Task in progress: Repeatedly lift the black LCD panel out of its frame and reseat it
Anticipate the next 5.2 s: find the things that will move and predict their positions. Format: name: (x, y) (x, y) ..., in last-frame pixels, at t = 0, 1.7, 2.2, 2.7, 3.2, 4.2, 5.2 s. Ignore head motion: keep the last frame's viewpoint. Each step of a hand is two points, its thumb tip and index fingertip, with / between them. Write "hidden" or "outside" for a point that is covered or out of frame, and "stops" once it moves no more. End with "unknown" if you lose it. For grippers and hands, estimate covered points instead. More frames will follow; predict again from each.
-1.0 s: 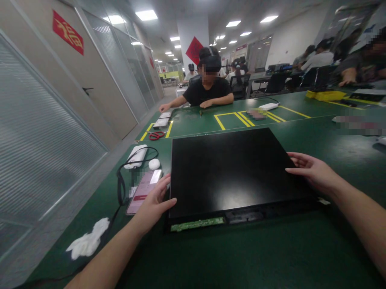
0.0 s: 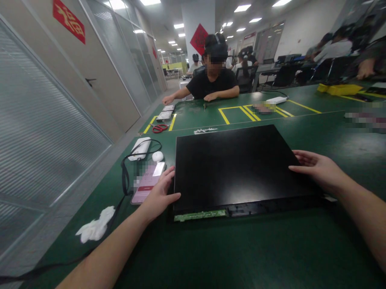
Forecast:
black LCD panel: (236, 164) (233, 171) (232, 172) (229, 175) stops
left hand: (182, 195)/(182, 171) (180, 194)/(180, 177) (178, 194)/(180, 176) (178, 192)/(181, 174) (178, 192)/(185, 177) (180, 192)/(180, 176) (173, 187)/(176, 182)
right hand: (287, 167)/(291, 154) (285, 167)/(285, 156) (285, 168)/(284, 157) (286, 168)/(282, 159) (286, 166)/(281, 159) (290, 165)/(284, 159) (290, 164)/(278, 155)

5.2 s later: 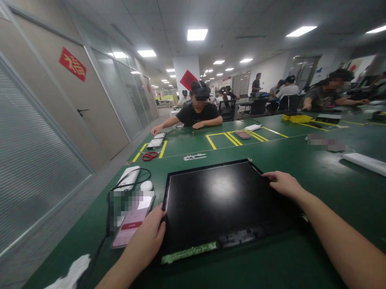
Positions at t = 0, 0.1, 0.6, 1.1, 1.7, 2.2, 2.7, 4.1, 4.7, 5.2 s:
black LCD panel: (220, 201) (219, 200) (218, 200) (219, 200) (220, 199) (219, 199) (219, 198) (220, 195) stops
left hand: (162, 222)/(166, 215) (160, 222)/(166, 215) (159, 223)/(168, 216) (160, 222)/(167, 216) (161, 224)/(170, 216) (164, 222)/(168, 201) (163, 214)/(157, 200) (167, 211)/(169, 197) (169, 214)/(169, 198) (169, 216)/(170, 198)

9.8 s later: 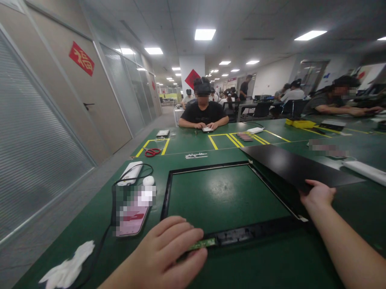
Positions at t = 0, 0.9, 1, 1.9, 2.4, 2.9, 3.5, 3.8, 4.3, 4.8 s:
black LCD panel: (291, 163) (258, 156) (241, 162) (216, 183) (216, 189) (216, 191) (218, 192) (219, 193) stops
right hand: (305, 182)/(323, 179) (297, 174)/(303, 170) (294, 175)/(293, 168) (277, 179)/(272, 170) (276, 174)/(270, 172) (273, 177)/(269, 176) (274, 178)/(271, 177) (272, 178)/(269, 178) (270, 181)/(268, 183) (268, 181)/(268, 184)

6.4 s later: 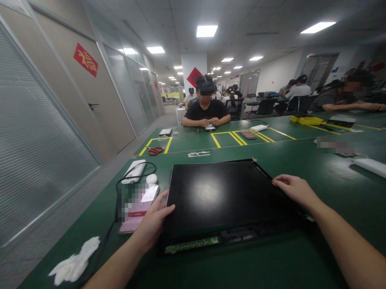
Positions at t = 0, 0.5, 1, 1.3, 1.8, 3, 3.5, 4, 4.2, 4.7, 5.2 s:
left hand: (177, 206)/(174, 191) (175, 208)/(171, 193) (175, 213)/(173, 199) (176, 214)/(174, 200) (179, 221)/(181, 200) (170, 239)/(190, 228) (174, 219)/(180, 201) (170, 210)/(172, 195) (169, 209)/(172, 195) (170, 202)/(170, 190) (170, 200)/(166, 192)

